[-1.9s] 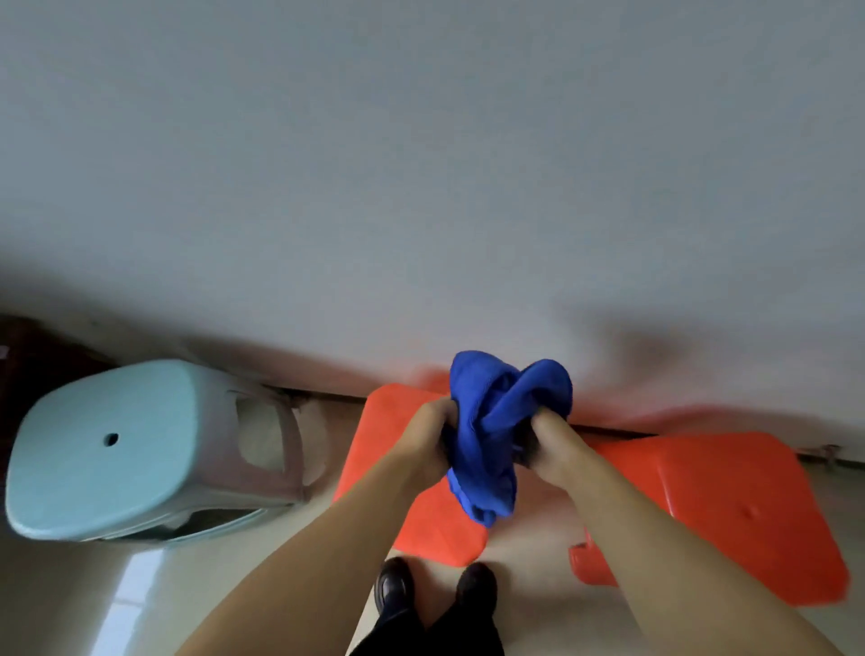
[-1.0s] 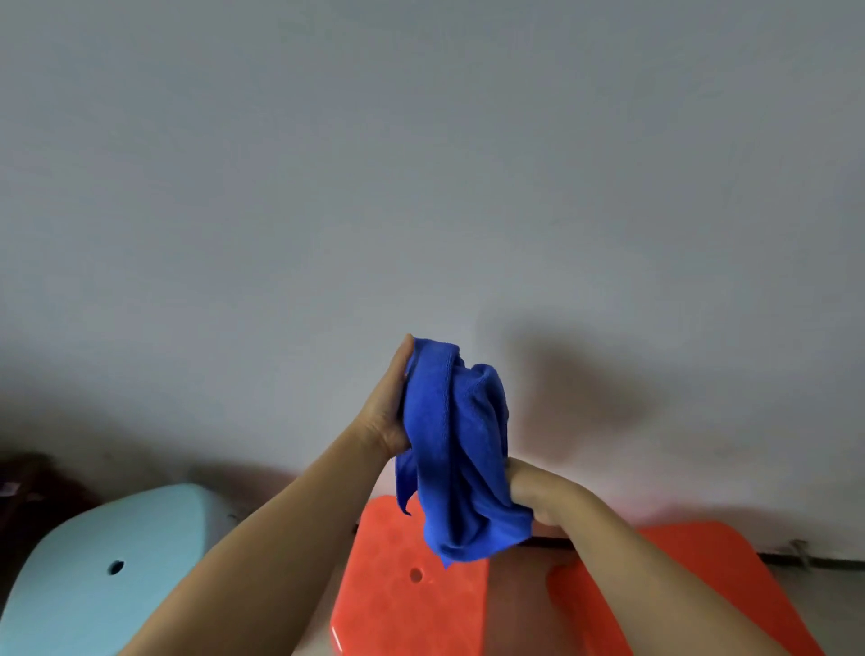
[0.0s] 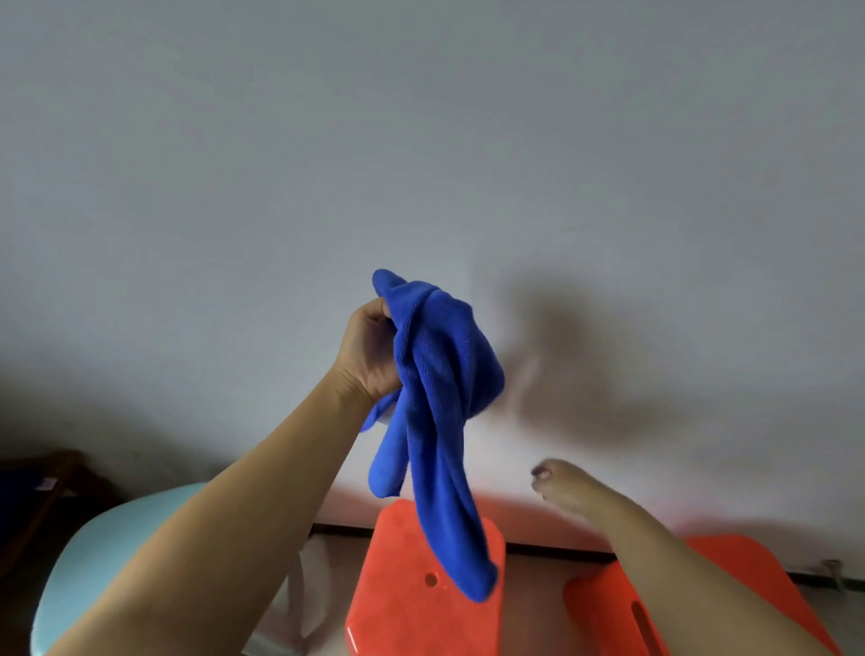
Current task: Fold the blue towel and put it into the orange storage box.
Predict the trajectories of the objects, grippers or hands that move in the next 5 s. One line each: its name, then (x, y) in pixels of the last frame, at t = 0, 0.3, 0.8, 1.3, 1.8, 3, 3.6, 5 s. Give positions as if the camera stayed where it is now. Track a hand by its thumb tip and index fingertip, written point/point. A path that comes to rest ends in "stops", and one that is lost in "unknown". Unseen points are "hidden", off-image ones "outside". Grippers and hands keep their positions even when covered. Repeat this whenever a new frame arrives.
blue towel: (437, 399) (442, 394) (419, 386) (432, 420) (440, 395) (411, 390) (416, 394) (432, 598)
left hand: (424, 313)/(409, 312) (419, 310)/(408, 308) (398, 299)/(394, 295) (326, 342)/(338, 341) (324, 336)/(329, 329) (282, 323)/(284, 310) (290, 343)/(287, 334) (316, 642)/(327, 620)
right hand: (536, 490)/(529, 487) (475, 417)/(457, 427) (465, 400)/(442, 402) (519, 341)/(514, 336) (560, 318)/(552, 321) (556, 336)/(551, 332) (555, 329)/(552, 331) (552, 618)/(547, 618)

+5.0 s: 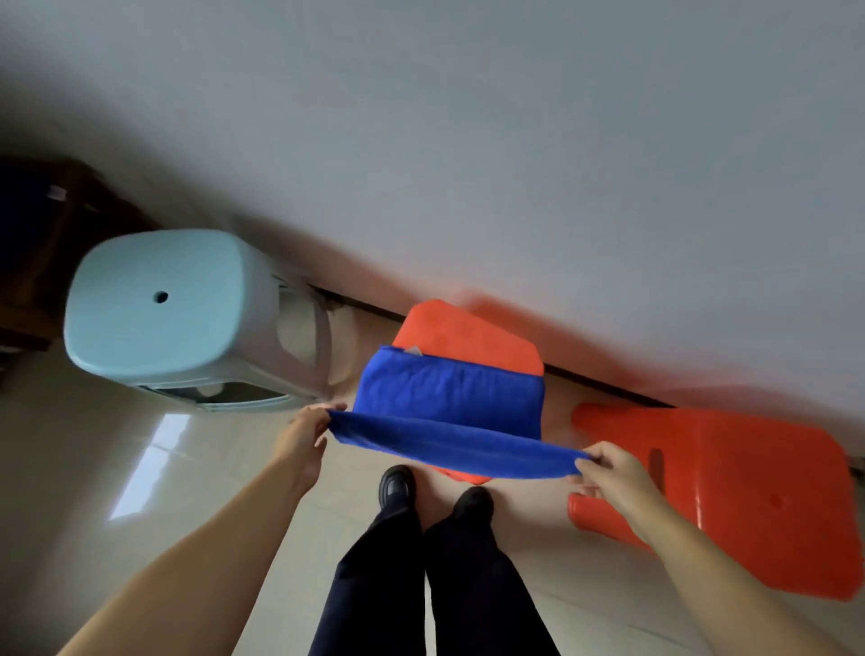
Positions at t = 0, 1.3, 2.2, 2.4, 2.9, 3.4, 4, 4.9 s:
blue towel: (457, 417) (480, 381) (428, 375) (427, 375) (476, 345) (652, 427) outside hidden
left hand: (328, 423)/(340, 408) (395, 358)/(392, 369) (402, 356)/(393, 365) (406, 359)/(396, 362) (453, 314)/(454, 316) (656, 376)/(662, 359) outside unknown
right hand: (585, 467)/(581, 468) (558, 370)/(553, 374) (470, 367)/(484, 361) (454, 369)/(463, 367) (517, 334)/(509, 324) (732, 466)/(718, 425) outside unknown

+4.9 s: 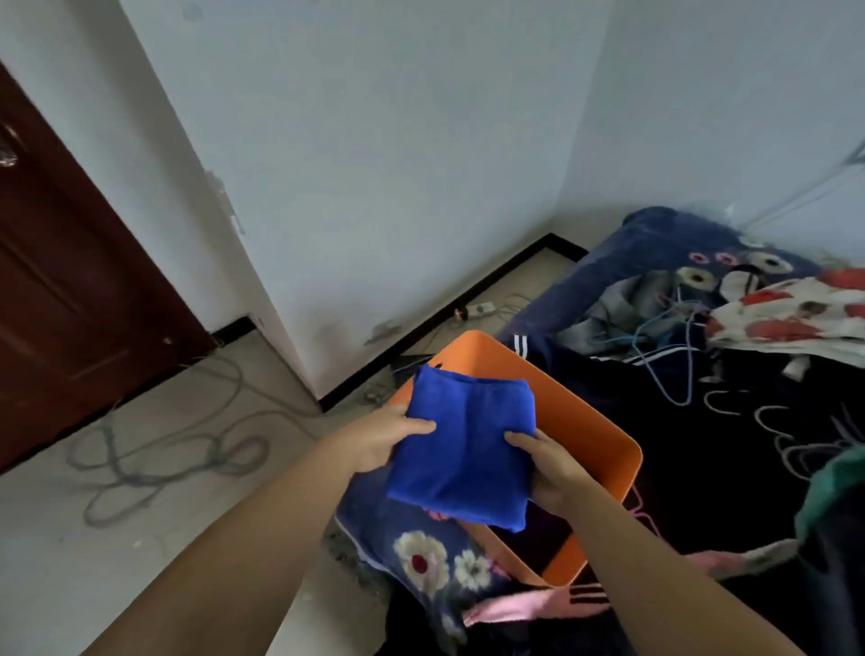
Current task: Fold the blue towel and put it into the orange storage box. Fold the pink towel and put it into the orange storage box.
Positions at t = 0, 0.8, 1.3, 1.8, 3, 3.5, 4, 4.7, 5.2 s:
left hand: (437, 429)/(443, 410) (437, 412)/(436, 408) (441, 390)/(438, 403) (241, 319)/(241, 317) unknown
right hand: (501, 436)/(494, 420) (487, 452)/(497, 456) (504, 408)/(500, 406) (337, 290)/(331, 275) unknown

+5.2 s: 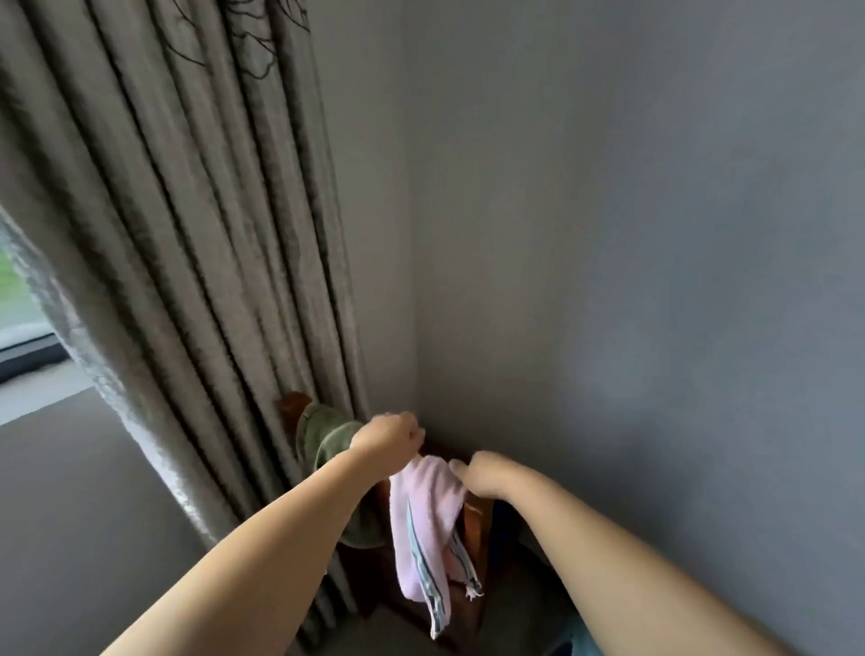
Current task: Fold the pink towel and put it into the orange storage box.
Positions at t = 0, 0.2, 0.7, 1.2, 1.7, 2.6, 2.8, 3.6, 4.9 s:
pink towel with striped edges: (427, 525) (428, 523) (435, 490) (566, 504) (825, 560) (836, 611) (852, 609) (811, 563) (821, 508)
left hand: (418, 424)/(409, 433) (434, 442)/(408, 454) (452, 400)/(461, 398) (648, 361)/(684, 341) (767, 429)/(777, 436) (826, 466)/(842, 485) (748, 446)/(756, 463) (704, 379)/(711, 389) (658, 360)/(667, 362)
right hand: (457, 457)/(474, 468) (451, 457)/(469, 478) (472, 425)/(463, 439) (663, 403)/(598, 401) outside outside outside outside outside

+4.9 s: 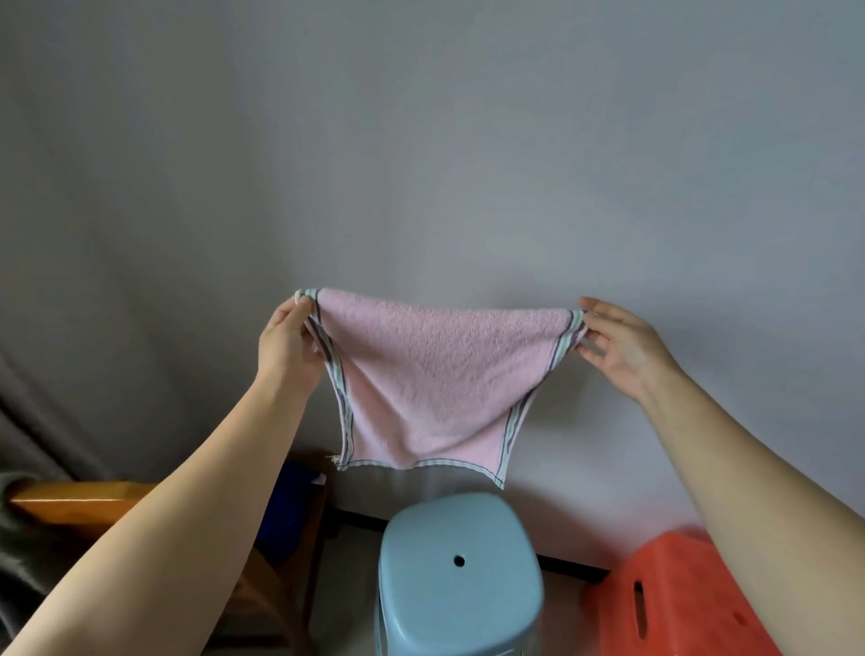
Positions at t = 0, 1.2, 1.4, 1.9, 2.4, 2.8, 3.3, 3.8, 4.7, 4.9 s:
pink towel with striped edges: (432, 379) (463, 410) (464, 446) (456, 590) (456, 598) (454, 599) (456, 565) (415, 549) (420, 550) (443, 520)
left hand: (309, 303)/(312, 302) (368, 396)/(370, 390) (363, 449)/(370, 440) (354, 587)/(360, 581) (380, 539)/(378, 542) (390, 574)/(380, 584) (389, 551)/(375, 563) (361, 534)/(381, 556) (387, 532)/(387, 544) (408, 503)/(410, 517)
right hand: (577, 321)/(577, 303) (574, 381)/(575, 383) (568, 435)/(565, 435) (556, 595)/(553, 596) (529, 554)/(535, 576) (514, 597)/(517, 598) (525, 548)/(531, 555) (379, 539)/(384, 540) (437, 524)/(434, 546) (459, 501)/(454, 506)

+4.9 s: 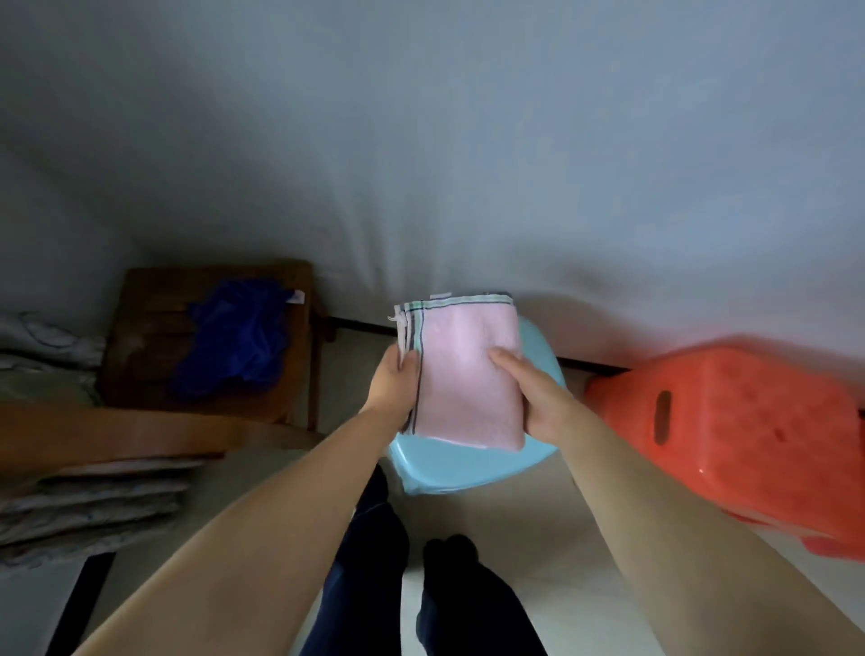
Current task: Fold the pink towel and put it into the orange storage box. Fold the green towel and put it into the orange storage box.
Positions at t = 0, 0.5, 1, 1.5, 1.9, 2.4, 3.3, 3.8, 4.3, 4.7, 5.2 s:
pink towel with striped edges: (462, 371) (632, 336) outside hidden hidden hidden hidden outside outside outside outside
left hand: (411, 350)/(415, 366) (554, 268)/(555, 287) outside unknown
right hand: (487, 350)/(477, 350) (694, 336)/(687, 315) outside unknown

